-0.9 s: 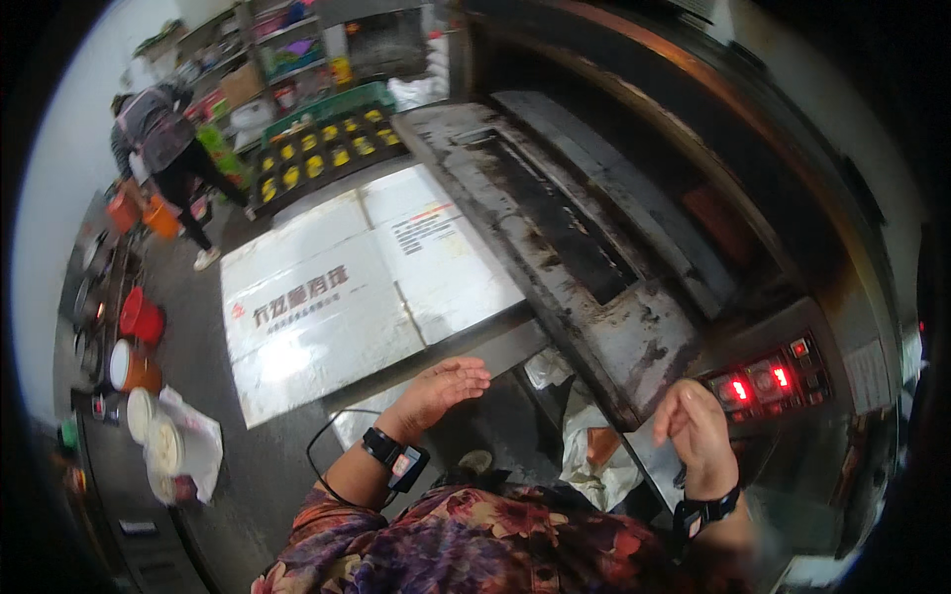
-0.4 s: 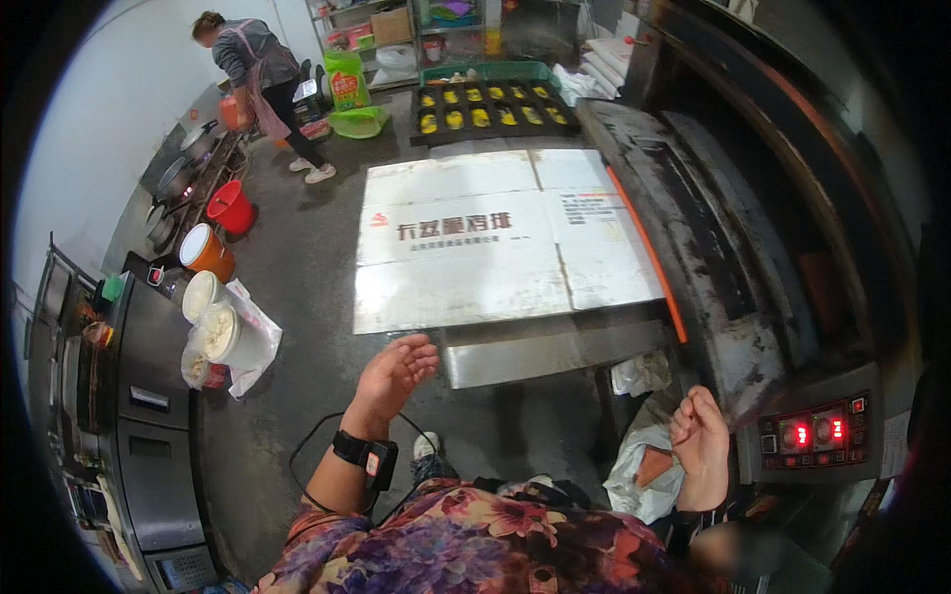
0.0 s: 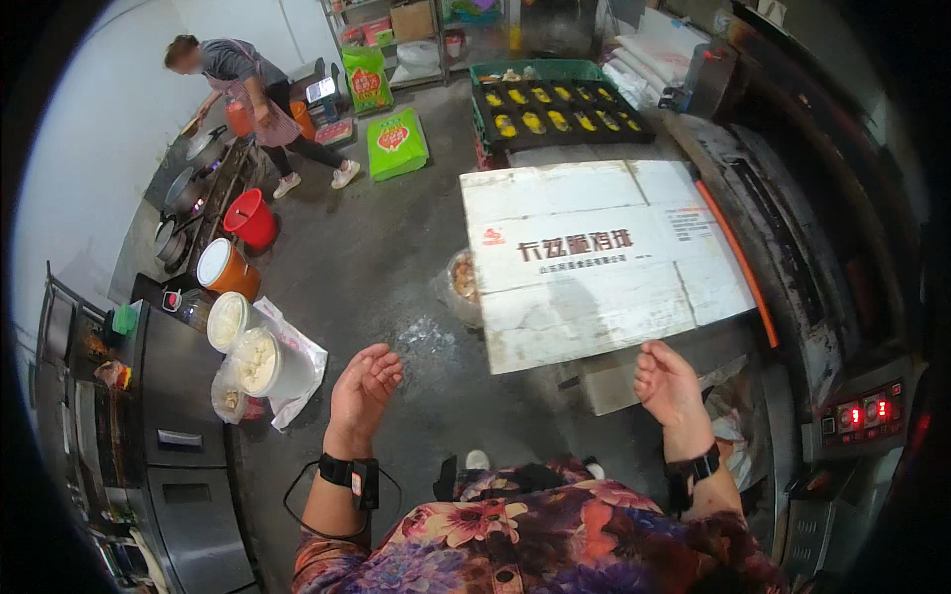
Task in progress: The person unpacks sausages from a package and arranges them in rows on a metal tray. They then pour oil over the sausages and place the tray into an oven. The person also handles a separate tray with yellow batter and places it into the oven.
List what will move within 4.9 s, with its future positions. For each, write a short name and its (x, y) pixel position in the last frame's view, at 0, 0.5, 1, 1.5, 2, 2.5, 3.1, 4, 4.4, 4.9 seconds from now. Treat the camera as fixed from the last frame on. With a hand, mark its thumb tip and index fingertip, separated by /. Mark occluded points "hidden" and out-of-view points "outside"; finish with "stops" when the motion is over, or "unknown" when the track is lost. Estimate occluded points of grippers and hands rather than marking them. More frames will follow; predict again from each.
black baking tray with yellow batter: (562, 113) (562, 113) (562, 113) (562, 113) (561, 113) (546, 104) (501, 97) (574, 158) (693, 259) (780, 300)
left hand: (367, 356)/(384, 346) (337, 233)/(351, 229) (363, 143)/(372, 145) (430, 105)/(435, 109) (481, 93)/(482, 103) (468, 95)/(472, 95) (410, 83)/(428, 91) (414, 137)/(449, 143) (484, 226)/(524, 226) (636, 270)/(656, 264)
right hand: (659, 348)/(650, 346) (555, 269)/(550, 268) (497, 189)/(496, 192) (499, 154)/(500, 157) (522, 162)/(528, 178) (505, 159)/(514, 169) (457, 177)/(469, 187) (563, 339)/(579, 334) (686, 450)/(694, 440) (770, 440)/(770, 431)

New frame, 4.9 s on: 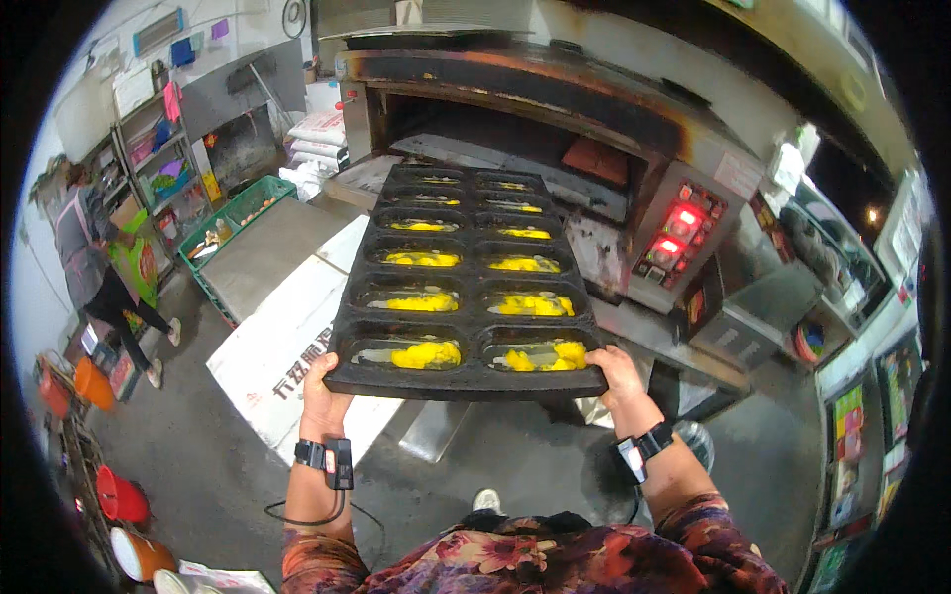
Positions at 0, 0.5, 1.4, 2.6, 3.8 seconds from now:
black baking tray with yellow batter: (471, 266) (513, 215) (498, 157) (462, 138) (501, 112)
left hand: (331, 355)/(350, 335) (388, 285)/(399, 280) (385, 204)/(397, 195) (388, 309)/(391, 304) (500, 309)/(510, 308)
right hand: (588, 355)/(584, 347) (602, 290)/(600, 288) (552, 247)/(541, 223) (498, 177)/(499, 164) (602, 208)/(598, 190)

